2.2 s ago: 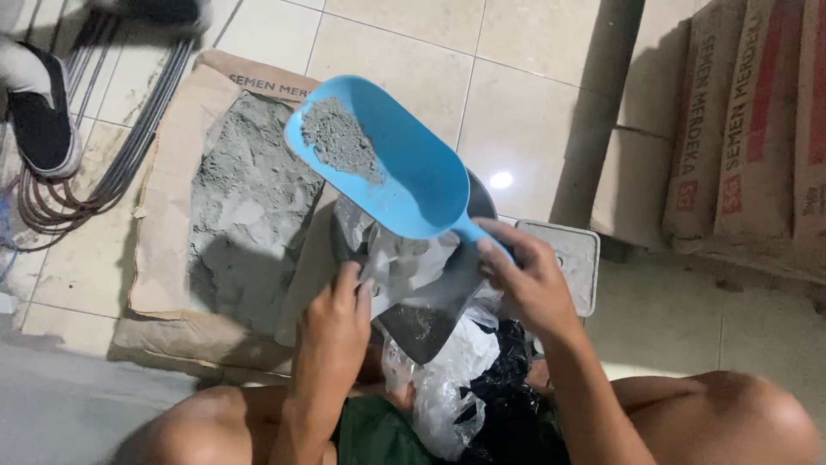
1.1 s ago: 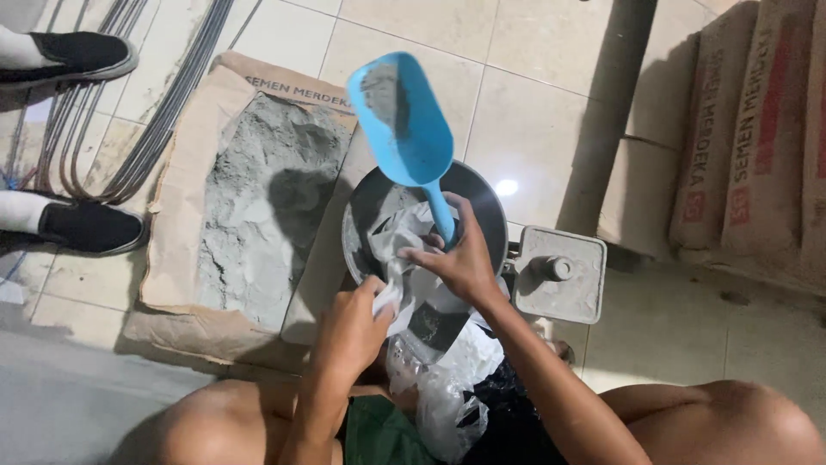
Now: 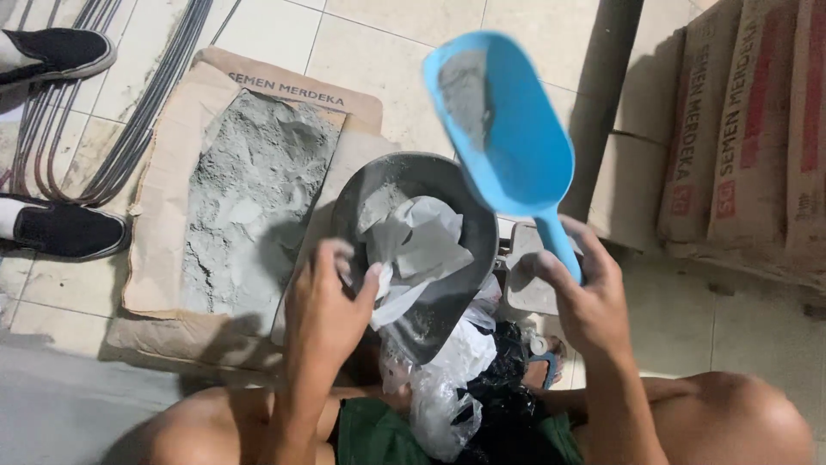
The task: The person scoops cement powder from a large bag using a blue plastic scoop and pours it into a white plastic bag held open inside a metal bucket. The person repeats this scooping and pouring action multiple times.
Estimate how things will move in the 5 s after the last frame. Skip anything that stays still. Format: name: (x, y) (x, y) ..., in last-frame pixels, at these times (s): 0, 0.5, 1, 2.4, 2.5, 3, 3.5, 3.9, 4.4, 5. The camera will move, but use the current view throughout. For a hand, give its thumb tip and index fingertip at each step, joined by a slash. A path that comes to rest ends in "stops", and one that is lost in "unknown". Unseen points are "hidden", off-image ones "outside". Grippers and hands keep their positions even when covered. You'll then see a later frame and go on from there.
blue plastic scoop: (507, 142) (510, 205) (512, 224) (512, 243) (517, 240) (400, 123) (298, 101) (309, 98) (323, 102) (326, 112)
white plastic bag: (416, 252) (425, 255) (417, 250) (403, 237) (402, 237) (404, 240) (430, 244) (437, 238) (436, 238) (446, 248)
left hand: (373, 270)/(348, 256) (420, 227)/(419, 229) (400, 270)/(364, 230) (399, 259)/(359, 269) (400, 289)/(376, 302) (374, 278)/(355, 281) (411, 226)/(400, 236) (423, 220)/(411, 220) (479, 270)/(472, 272) (443, 259)/(399, 231)
right hand: (528, 253)/(540, 213) (569, 304)/(558, 272) (599, 321)/(577, 289) (591, 333)/(595, 289) (612, 329)/(614, 279) (509, 181)/(494, 176) (367, 104)/(359, 109) (380, 105)/(369, 108) (390, 110)/(381, 109) (394, 117)/(383, 122)

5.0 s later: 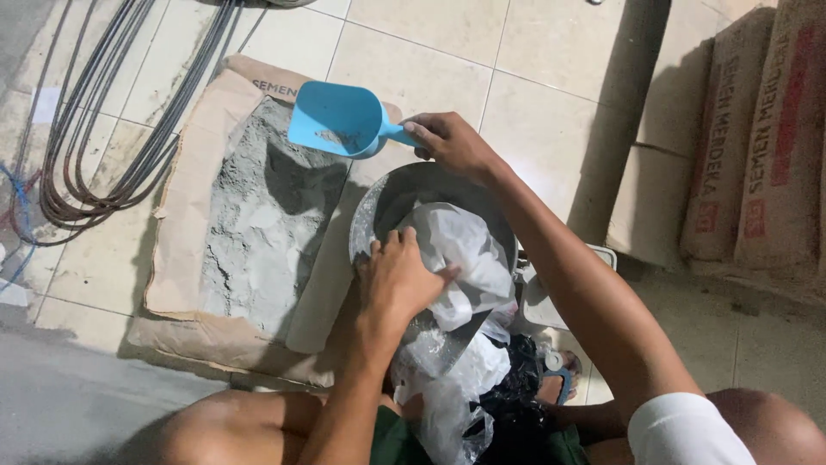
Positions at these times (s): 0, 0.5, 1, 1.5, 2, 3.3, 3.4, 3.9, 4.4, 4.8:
blue plastic scoop: (343, 121) (339, 126) (324, 133) (316, 144) (314, 157) (544, 199) (558, 201) (504, 243) (538, 286) (532, 283)
white plastic bag: (458, 258) (435, 249) (451, 264) (456, 273) (450, 269) (445, 252) (454, 241) (419, 265) (419, 261) (425, 253)
left hand: (454, 270)/(411, 240) (377, 210)/(380, 198) (473, 340)/(449, 316) (451, 283)/(423, 256) (430, 317)/(429, 310) (450, 193)/(458, 175) (470, 194)/(457, 136) (369, 313)/(376, 308) (388, 328)/(409, 295) (402, 325)/(420, 301)
right hand: (410, 128)/(399, 132) (404, 128)/(394, 135) (378, 140)/(372, 130) (356, 145)/(351, 142) (355, 147)/(353, 153) (626, 294)/(597, 266) (638, 304)/(610, 274) (611, 332)/(579, 309) (631, 372)/(626, 330) (624, 374)/(627, 329)

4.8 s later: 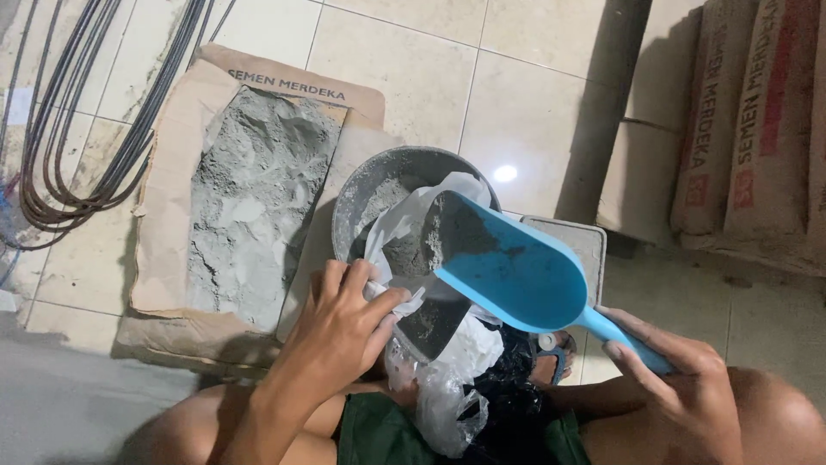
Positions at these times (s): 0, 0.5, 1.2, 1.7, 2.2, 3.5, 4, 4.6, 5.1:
blue plastic scoop: (519, 269) (514, 265) (530, 261) (537, 255) (548, 246) (530, 250) (510, 246) (512, 252) (512, 194)
white plastic bag: (407, 243) (408, 243) (406, 245) (418, 251) (417, 240) (413, 232) (412, 237) (412, 234) (417, 228)
left hand: (386, 317)/(404, 292) (392, 321)/(410, 297) (394, 303)/(401, 270) (379, 261)/(379, 258) (376, 223)/(371, 214) (383, 241)/(372, 244) (386, 238)/(384, 250) (381, 241)/(381, 245) (389, 246)/(391, 240)
right hand: (612, 357)/(614, 311) (602, 360)/(607, 310) (620, 348)/(621, 306) (634, 333)/(620, 302) (639, 329)/(624, 299) (616, 338)/(617, 298) (581, 336)/(586, 294) (598, 365)/(589, 308) (594, 294)/(571, 264)

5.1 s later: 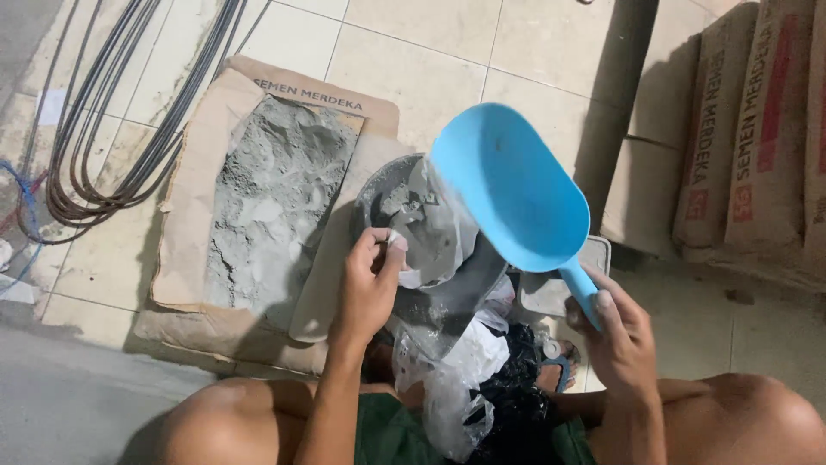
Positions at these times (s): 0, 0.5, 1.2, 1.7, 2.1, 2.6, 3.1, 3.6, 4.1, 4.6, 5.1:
blue plastic scoop: (519, 200) (508, 71) (541, 51) (526, 63) (543, 80) (616, 110) (536, 121) (504, 130) (485, 147) (365, 103) (289, 119)
white plastic bag: (429, 230) (428, 230) (431, 222) (435, 228) (433, 235) (445, 234) (432, 246) (444, 244) (429, 244) (418, 239) (408, 241)
left hand: (401, 247)/(403, 242) (392, 256)/(398, 263) (372, 238)/(382, 249) (396, 254)/(408, 246) (382, 253)/(392, 243) (383, 273)/(396, 252) (407, 295)/(389, 287) (420, 261)/(408, 223) (397, 238)/(345, 188) (383, 294)/(375, 301) (395, 308)/(394, 295)
right hand: (598, 296)/(576, 268) (436, 209)/(487, 153) (486, 173)/(485, 170) (495, 182)/(497, 186) (504, 202)/(507, 205) (541, 225)/(540, 233) (503, 257)/(487, 262) (486, 247)/(470, 252) (487, 250)/(477, 254) (444, 175)/(445, 162) (329, 120)/(335, 117)

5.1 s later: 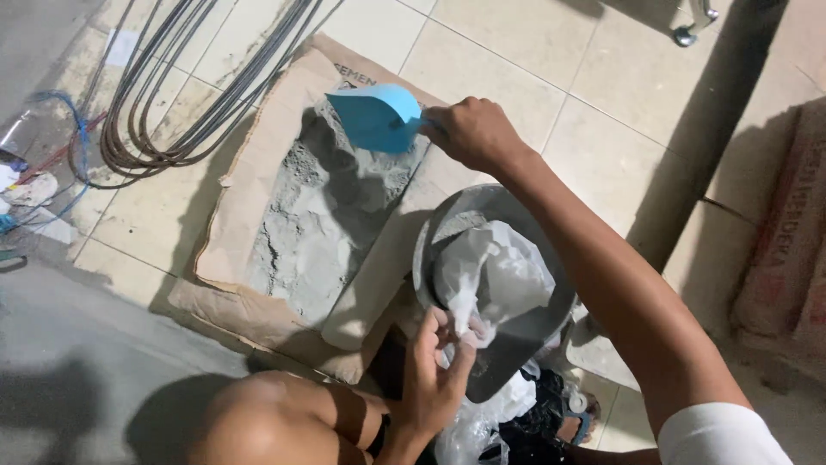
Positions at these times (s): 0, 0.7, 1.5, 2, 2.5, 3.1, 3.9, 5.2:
blue plastic scoop: (383, 118) (367, 155) (407, 133) (570, 216) (592, 260) (591, 255) (575, 134) (583, 299)
white plastic bag: (490, 274) (486, 278) (490, 275) (512, 283) (472, 284) (489, 276) (492, 275) (479, 278)
left hand: (472, 344)/(472, 330) (474, 335)/(481, 342) (461, 328)/(454, 290) (473, 276)/(467, 269) (490, 259)/(500, 259) (474, 285)/(421, 216) (465, 329)/(466, 311) (468, 319)/(467, 266)
right hand: (424, 127)/(430, 124) (408, 161)/(409, 152) (483, 140)/(479, 162) (654, 297)/(626, 295) (662, 353)/(645, 336) (658, 372)/(632, 346) (584, 245)/(572, 217) (668, 385)/(665, 351)

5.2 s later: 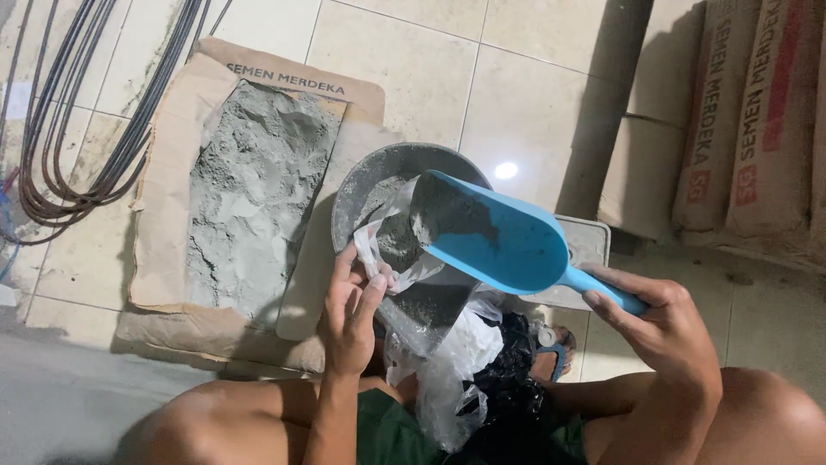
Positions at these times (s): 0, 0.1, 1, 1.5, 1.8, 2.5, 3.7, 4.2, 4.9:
blue plastic scoop: (501, 240) (500, 240) (500, 242) (501, 244) (500, 246) (496, 248) (472, 102) (528, 50) (479, 93)
white plastic bag: (398, 243) (397, 243) (402, 244) (402, 244) (404, 246) (406, 243) (420, 228) (434, 229) (437, 250)
left hand: (378, 282)/(371, 233) (378, 280)/(371, 233) (383, 286)/(378, 236) (383, 287)/(380, 235) (385, 289)/(381, 236) (386, 293)/(385, 237) (382, 291)/(388, 246) (387, 283)/(394, 229) (383, 250)/(369, 255)
right hand: (586, 302)/(583, 272) (586, 304)/(583, 270) (585, 316)/(583, 274) (587, 320)/(581, 280) (585, 324)/(577, 284) (586, 327)/(575, 287) (455, 219)/(487, 180) (499, 181)/(535, 138) (481, 222)/(511, 178)

